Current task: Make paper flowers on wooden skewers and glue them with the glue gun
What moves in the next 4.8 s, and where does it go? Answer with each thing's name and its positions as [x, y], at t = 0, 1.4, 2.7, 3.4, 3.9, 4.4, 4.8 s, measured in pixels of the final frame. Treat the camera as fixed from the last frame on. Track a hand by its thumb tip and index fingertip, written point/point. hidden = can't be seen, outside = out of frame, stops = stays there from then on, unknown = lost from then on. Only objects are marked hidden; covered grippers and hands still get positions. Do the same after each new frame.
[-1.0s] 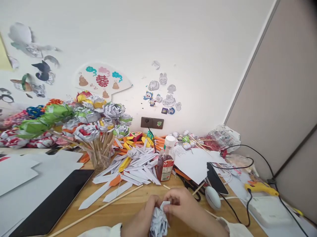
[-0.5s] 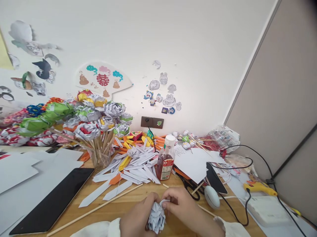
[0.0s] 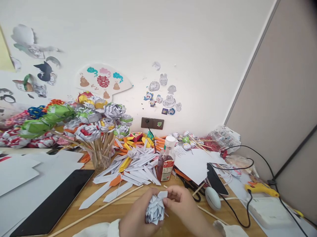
white paper flower: [155, 209] [151, 205] [157, 207] [157, 214] [158, 216] [156, 211] [156, 208]
left hand: [156, 223]/[162, 199] [157, 209]/[159, 197] [156, 224]/[163, 197] [154, 232]/[162, 209] [154, 229]/[165, 209] [152, 222]/[164, 195] [155, 219]/[163, 197]
right hand: [162, 201]/[162, 199] [168, 207]/[156, 200] [163, 194]/[163, 189] [164, 202]/[167, 197] [164, 200]/[163, 199] [165, 199]/[161, 202] [164, 195]/[160, 192]

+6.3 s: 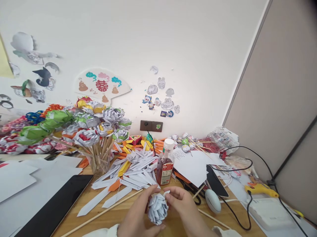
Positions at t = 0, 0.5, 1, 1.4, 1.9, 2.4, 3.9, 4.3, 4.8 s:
white paper flower: [158, 208] [159, 217] [158, 217] [157, 219] [156, 216] [153, 212] [155, 216] [155, 217] [153, 212]
left hand: [156, 225]/[159, 190] [161, 232]/[162, 195] [159, 231]/[162, 202] [157, 232]/[162, 211] [156, 227]/[160, 206] [156, 216]/[161, 201] [156, 230]/[161, 204] [156, 232]/[162, 209] [155, 223]/[158, 205]
right hand: [165, 195]/[162, 192] [162, 198]/[165, 198] [162, 201]/[164, 199] [162, 206]/[160, 200] [164, 204]/[160, 199] [168, 210]/[155, 206] [162, 203]/[165, 203] [163, 205]/[164, 206] [167, 206]/[158, 204]

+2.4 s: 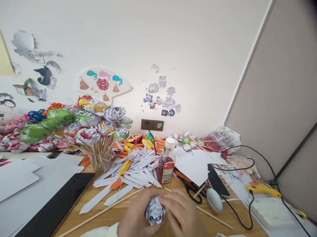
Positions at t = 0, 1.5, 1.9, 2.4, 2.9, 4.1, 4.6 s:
white paper flower: [155, 211] [157, 214] [157, 215] [154, 210] [150, 204] [150, 206] [152, 208]
left hand: [157, 214]/[163, 199] [157, 228]/[162, 203] [158, 230]/[164, 207] [157, 221]/[159, 203] [157, 208]/[157, 194] [152, 208]/[157, 201] [153, 212]/[159, 203]
right hand: [169, 208]/[157, 205] [164, 202]/[167, 202] [164, 203]/[165, 204] [168, 205]/[159, 203] [167, 212]/[158, 199] [213, 194]/[210, 192] [214, 197]/[207, 189]

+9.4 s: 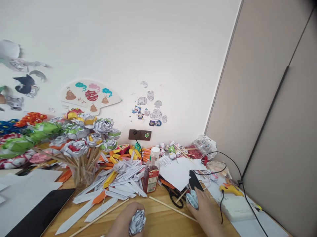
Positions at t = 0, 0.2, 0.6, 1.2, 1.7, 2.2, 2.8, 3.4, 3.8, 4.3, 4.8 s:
white paper flower: hidden [136, 219] [134, 214] [131, 206] [133, 209] [133, 209] [133, 210] [131, 204] [133, 202] [133, 203] [130, 206]
right hand: [192, 200]/[193, 187] [192, 199]/[190, 188] [182, 197]/[179, 187] [189, 174]/[186, 170] [203, 177]/[197, 180] [203, 180]/[198, 184] [205, 180]/[199, 183] [143, 199]/[137, 199] [142, 194]/[136, 192] [142, 197]/[138, 194] [140, 206]/[136, 199]

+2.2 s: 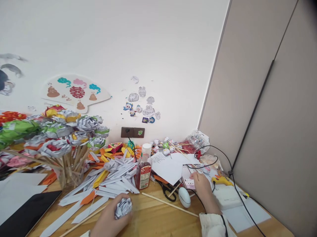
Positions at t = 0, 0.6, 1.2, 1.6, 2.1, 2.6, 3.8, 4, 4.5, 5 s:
white paper flower: [123, 208] [123, 208] [122, 203] [123, 201] [123, 201] [120, 205] [120, 205] [115, 197] [119, 207] [123, 214]
wooden skewer: [171, 205] [171, 205] [171, 205] [171, 205] [171, 205] [171, 205] [171, 205] [175, 208] [164, 202] [164, 209]
left hand: [129, 212]/[130, 202] [129, 212]/[131, 202] [130, 203]/[130, 198] [133, 203]/[130, 192] [132, 205]/[129, 191] [131, 207]/[129, 195] [125, 206]/[127, 193] [123, 196]/[120, 187] [124, 207]/[122, 193] [128, 214]/[130, 198]
right hand: [196, 175]/[191, 178] [197, 174]/[192, 177] [134, 197]/[128, 198] [133, 192]/[127, 191] [133, 195]/[128, 193] [131, 204]/[127, 198] [137, 196]/[134, 194] [151, 190]/[146, 190] [139, 196]/[135, 198] [136, 199]/[135, 207]

